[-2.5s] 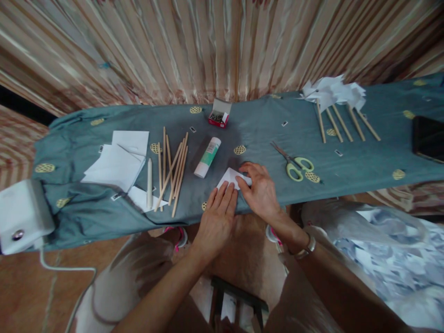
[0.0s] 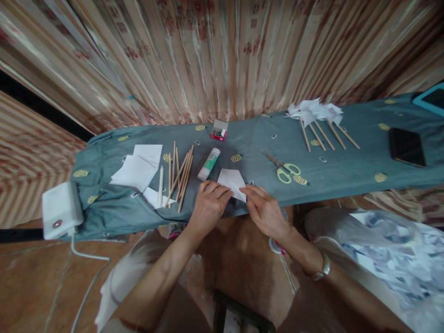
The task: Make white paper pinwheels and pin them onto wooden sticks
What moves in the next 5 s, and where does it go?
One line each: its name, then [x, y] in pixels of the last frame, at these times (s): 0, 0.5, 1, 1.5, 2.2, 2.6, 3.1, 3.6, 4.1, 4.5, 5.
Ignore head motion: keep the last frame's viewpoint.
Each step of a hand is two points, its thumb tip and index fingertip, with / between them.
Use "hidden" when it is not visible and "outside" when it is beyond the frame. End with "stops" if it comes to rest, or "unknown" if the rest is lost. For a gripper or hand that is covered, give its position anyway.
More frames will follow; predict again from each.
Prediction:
white paper square: [231, 183] [236, 191] [230, 189] [230, 188] [230, 187] [230, 187] [230, 188] [230, 189] [229, 189] [228, 190] [230, 185]
left hand: [231, 197]/[233, 194] [227, 204]/[233, 201] [221, 196]/[223, 197] [232, 213]/[243, 198] [238, 216]/[239, 194] [238, 215]/[238, 194] [239, 217]/[238, 195] [215, 218]/[217, 199] [214, 217]/[215, 199] [218, 205]/[216, 190] [223, 188]/[222, 194]
right hand: [249, 198]/[237, 190] [248, 194]/[241, 194] [243, 192]/[240, 194] [242, 189]/[240, 188] [242, 188]/[240, 185] [242, 187]/[239, 184] [240, 189]/[240, 178] [251, 189]/[249, 183] [241, 191]/[240, 187] [238, 193]/[238, 189] [243, 190]/[240, 190]

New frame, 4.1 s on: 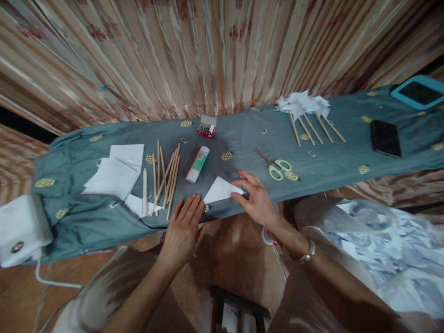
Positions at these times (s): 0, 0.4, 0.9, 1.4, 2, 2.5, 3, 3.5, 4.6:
white paper square: [221, 191] [219, 191] [222, 188] [208, 180] [196, 167] [222, 169] [203, 160] [190, 157] [194, 158]
green-handled scissors: [273, 164] [273, 164] [273, 164] [271, 164] [258, 163] [252, 160] [237, 168] [221, 201] [220, 200]
left hand: [206, 221]/[206, 203] [209, 210]/[207, 193] [214, 192]/[214, 197] [197, 185]/[193, 196] [183, 174]/[182, 180] [212, 173]/[208, 178] [202, 162]/[201, 162] [185, 159]/[189, 161] [188, 160]/[193, 162]
right hand: [233, 193]/[231, 187] [230, 194]/[230, 190] [235, 192]/[231, 192] [277, 168]/[275, 159] [257, 171]/[258, 164] [236, 169]/[242, 162] [230, 171]/[226, 173] [218, 217]/[212, 210] [216, 216]/[213, 209]

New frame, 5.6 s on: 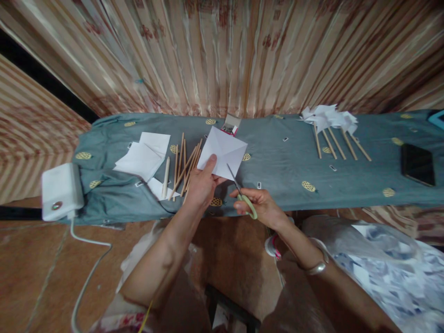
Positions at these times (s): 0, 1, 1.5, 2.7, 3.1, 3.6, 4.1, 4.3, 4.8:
white paper square: [222, 154] [225, 156] [225, 156] [219, 159] [240, 183] [239, 168] [235, 169] [225, 163] [220, 158]
green-handled scissors: [239, 191] [240, 191] [239, 190] [262, 180] [270, 171] [269, 168] [261, 174] [258, 177] [244, 200]
left hand: [220, 153]/[219, 155] [222, 156]/[222, 158] [223, 156]/[222, 159] [215, 159]/[214, 157] [239, 180]/[234, 181] [252, 180]/[247, 176] [240, 175]/[234, 176] [230, 168]/[225, 166] [225, 164]/[217, 156]
right hand: [232, 207]/[232, 201] [232, 206]/[232, 198] [232, 205]/[232, 198] [253, 188]/[251, 186] [255, 184]/[258, 175] [251, 173]/[258, 169] [245, 180]/[250, 172] [248, 182]/[247, 181] [240, 211]/[237, 212]

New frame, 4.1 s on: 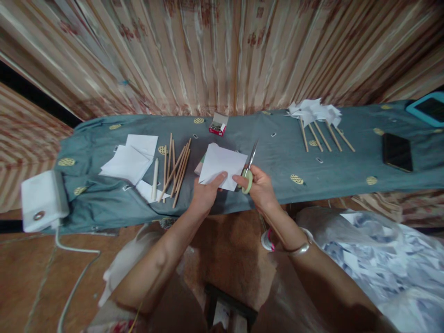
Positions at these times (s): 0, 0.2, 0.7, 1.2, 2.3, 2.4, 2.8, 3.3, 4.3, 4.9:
white paper square: [223, 167] [213, 161] [207, 157] [208, 158] [207, 159] [207, 159] [208, 159] [210, 160] [215, 162] [215, 163]
green-handled scissors: [248, 170] [245, 174] [232, 197] [230, 197] [230, 196] stops
left hand: [228, 173]/[223, 174] [217, 166]/[213, 165] [212, 163]/[205, 155] [213, 163]/[208, 157] [213, 169]/[209, 161] [213, 168]/[209, 161] [213, 169]/[209, 161] [216, 170]/[211, 161] [218, 172]/[214, 170] [219, 173]/[215, 171]
right hand: [232, 177]/[238, 169] [234, 179]/[235, 178] [227, 209]/[226, 210] [226, 209]/[225, 210] [225, 208]/[227, 209] stops

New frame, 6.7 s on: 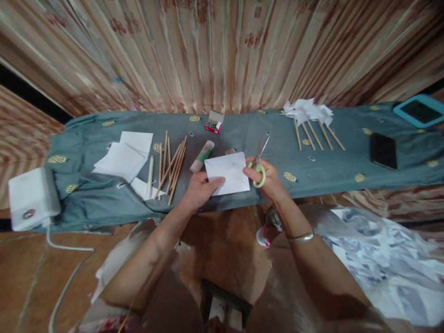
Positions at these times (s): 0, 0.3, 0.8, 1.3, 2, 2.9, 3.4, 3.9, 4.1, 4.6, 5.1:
white paper square: [228, 174] [233, 178] [245, 166] [233, 163] [220, 161] [200, 157] [201, 157] [201, 157] [203, 159] stops
green-handled scissors: [257, 164] [258, 161] [271, 154] [261, 156] [228, 188] [223, 190] stops
left hand: [226, 179]/[221, 177] [231, 183]/[228, 184] [227, 179]/[225, 183] [234, 169]/[233, 169] unknown
right hand: [242, 170]/[244, 165] [241, 168]/[246, 163] [255, 157]/[260, 156] [243, 158]/[248, 157] [222, 196]/[222, 199] [217, 198]/[219, 201] stops

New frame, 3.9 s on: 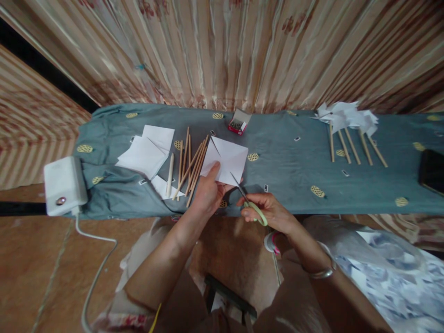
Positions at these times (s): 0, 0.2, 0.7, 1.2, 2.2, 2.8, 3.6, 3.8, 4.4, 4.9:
white paper square: [225, 161] [227, 163] [226, 164] [228, 165] [229, 166] [229, 166] [215, 160] [227, 169] [247, 188] [247, 169]
green-handled scissors: [246, 200] [247, 199] [247, 199] [246, 199] [247, 199] [247, 199] [265, 202] [277, 187] [279, 178] [278, 173]
left hand: [222, 162]/[222, 153] [224, 165]/[225, 156] [224, 165]/[223, 155] [226, 167]/[227, 158] [225, 168]/[230, 159] [226, 168]/[229, 159] [213, 161]/[212, 152] [224, 168]/[222, 159] [246, 185]/[243, 183] [256, 186]/[256, 186]
right hand: [240, 212]/[239, 210] [241, 211]/[239, 210] [239, 213]/[240, 210] [239, 212]/[240, 210] [239, 212]/[242, 211] [238, 212]/[242, 211] [261, 215]/[256, 212] [269, 194]/[264, 193] [265, 188]/[265, 182] [262, 178]/[265, 175]

